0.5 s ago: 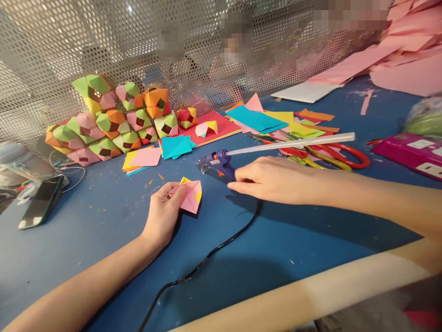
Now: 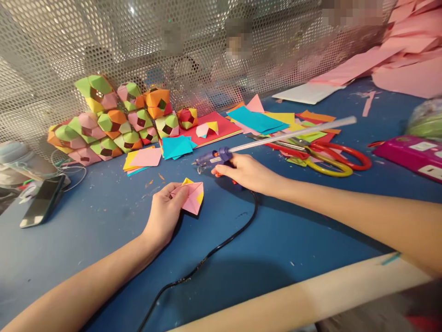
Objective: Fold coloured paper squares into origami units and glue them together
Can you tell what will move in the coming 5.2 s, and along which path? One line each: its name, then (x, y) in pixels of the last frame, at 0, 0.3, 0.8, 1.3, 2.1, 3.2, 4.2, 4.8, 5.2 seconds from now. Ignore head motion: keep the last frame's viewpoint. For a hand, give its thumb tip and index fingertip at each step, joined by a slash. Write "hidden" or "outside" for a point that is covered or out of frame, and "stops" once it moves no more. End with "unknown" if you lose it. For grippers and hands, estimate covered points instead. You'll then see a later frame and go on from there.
pink and yellow folded paper unit: (193, 196) (192, 196) (194, 199) (193, 199) (194, 201) (196, 201) (205, 210) (204, 213) (207, 216)
purple hot glue gun: (218, 160) (232, 173) (226, 187) (225, 188) (228, 188) (225, 162) (228, 163) stops
left hand: (191, 186)/(192, 190) (188, 186)/(191, 191) (191, 187)/(193, 191) (192, 188)/(193, 193) (192, 189)/(194, 193) (194, 191)/(194, 194) (200, 199)/(202, 199) (199, 199)/(201, 202) (202, 200)/(204, 205)
right hand: (216, 167)/(216, 172) (226, 189)/(231, 184) (222, 197)/(234, 199) (224, 197)/(237, 200) (225, 197)/(239, 200) (221, 170)/(225, 171) (210, 199)/(214, 200) (214, 200)/(212, 204) (210, 205)/(212, 202)

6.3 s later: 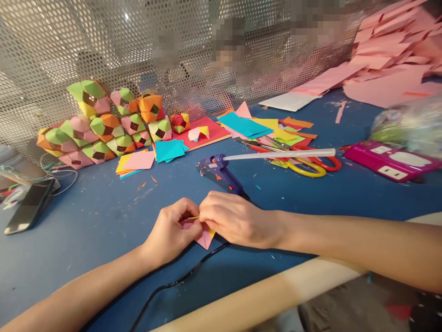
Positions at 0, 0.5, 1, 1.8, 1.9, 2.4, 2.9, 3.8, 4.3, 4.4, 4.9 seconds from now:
pink and yellow folded paper unit: (204, 235) (203, 227) (202, 216) (195, 213) (196, 213) (193, 204) (187, 200) (157, 171) (158, 178) stops
dark smartphone: (30, 206) (30, 206) (30, 206) (30, 206) (30, 206) (30, 206) (30, 206) (30, 206) (30, 206) (25, 216) (34, 202)
left hand: (198, 220)/(200, 222) (199, 213)/(197, 220) (195, 207)/(188, 212) (193, 204)/(189, 204) (196, 206)/(191, 203) (189, 198)/(189, 216) (183, 190)/(190, 188) (147, 177)/(153, 175) (71, 186)/(70, 188) (58, 194)/(40, 194) (46, 211)/(17, 211)
right hand: (208, 217)/(206, 227) (205, 209)/(202, 211) (202, 203)/(198, 200) (202, 205)/(208, 211) (204, 203)/(210, 210) (203, 202)/(212, 209) (201, 204)/(213, 212) (197, 231)/(205, 231) (206, 240)/(209, 241) (207, 242)/(209, 244) (123, 276)/(135, 260)

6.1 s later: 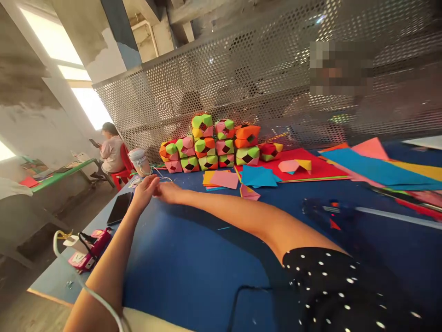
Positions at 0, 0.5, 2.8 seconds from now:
white charger with cable: (160, 180) (201, 181) hidden
left hand: (157, 178)/(157, 177) (212, 199)/(203, 206) outside
right hand: (154, 197)/(154, 190) (215, 186)/(218, 180) unknown

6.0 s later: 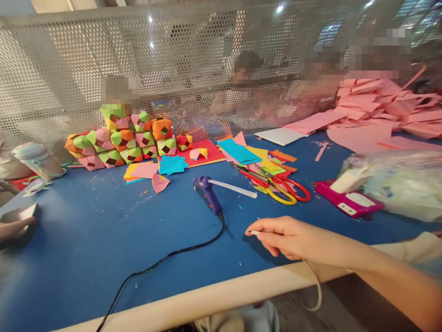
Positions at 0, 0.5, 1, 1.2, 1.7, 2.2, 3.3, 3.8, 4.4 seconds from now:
dark smartphone: hidden (81, 236) (120, 261) (113, 265) (119, 261) (121, 250) (283, 147) (274, 143) (270, 143)
white charger with cable: (311, 271) (248, 322) (161, 294) (164, 293) (171, 278) (173, 263) (338, 201) (313, 189) hidden
right hand: (253, 234)/(247, 241) (194, 263)/(201, 276) (170, 298)/(181, 311) (175, 298)/(188, 313) (183, 283)/(192, 300) (179, 272)/(185, 280) (290, 141)/(286, 145) (278, 142)/(280, 142) (265, 155)/(282, 150)

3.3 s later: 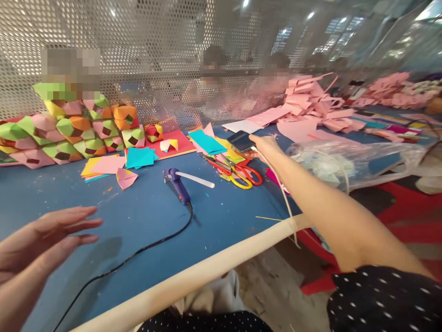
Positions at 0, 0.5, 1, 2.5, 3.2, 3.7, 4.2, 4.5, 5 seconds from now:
dark smartphone: (242, 140) (236, 137) (232, 136) (233, 173) (232, 177) (234, 180) (245, 173) (258, 173) (268, 192)
white charger with cable: (280, 184) (264, 176) hidden (279, 233) (259, 232) (269, 234) (265, 237) (274, 231) (283, 247)
right hand: (247, 135)/(244, 139) (239, 136)/(241, 136) (229, 148)/(242, 143) (254, 202)/(255, 214) (242, 189)/(231, 181) (240, 179)/(233, 175) (255, 166)/(246, 167) (274, 164)/(261, 166) (287, 191)/(274, 188)

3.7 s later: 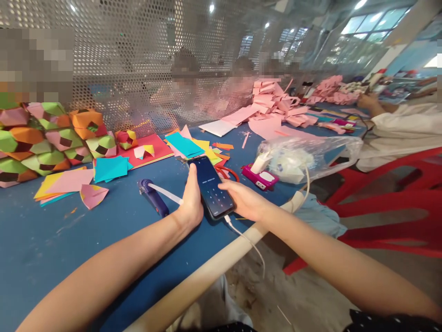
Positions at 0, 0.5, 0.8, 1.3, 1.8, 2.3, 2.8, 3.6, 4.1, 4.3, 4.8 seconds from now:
dark smartphone: (211, 187) (221, 178) (233, 177) (243, 199) (229, 198) (229, 197) (230, 200) (235, 204) (235, 206) (235, 204) (236, 201)
white charger with cable: (249, 241) (245, 243) (253, 235) (262, 256) (253, 257) (253, 259) (253, 262) (256, 265) (260, 271) (256, 271) (264, 270)
right hand: (217, 186)/(210, 181) (230, 170)/(222, 172) (247, 167)/(236, 169) (259, 195)/(248, 193) (253, 232)/(229, 193) (256, 233)/(229, 189) (254, 242)/(228, 191) (247, 201)/(235, 204) (252, 192)/(229, 195) (255, 193)/(232, 193) (251, 182)/(229, 188)

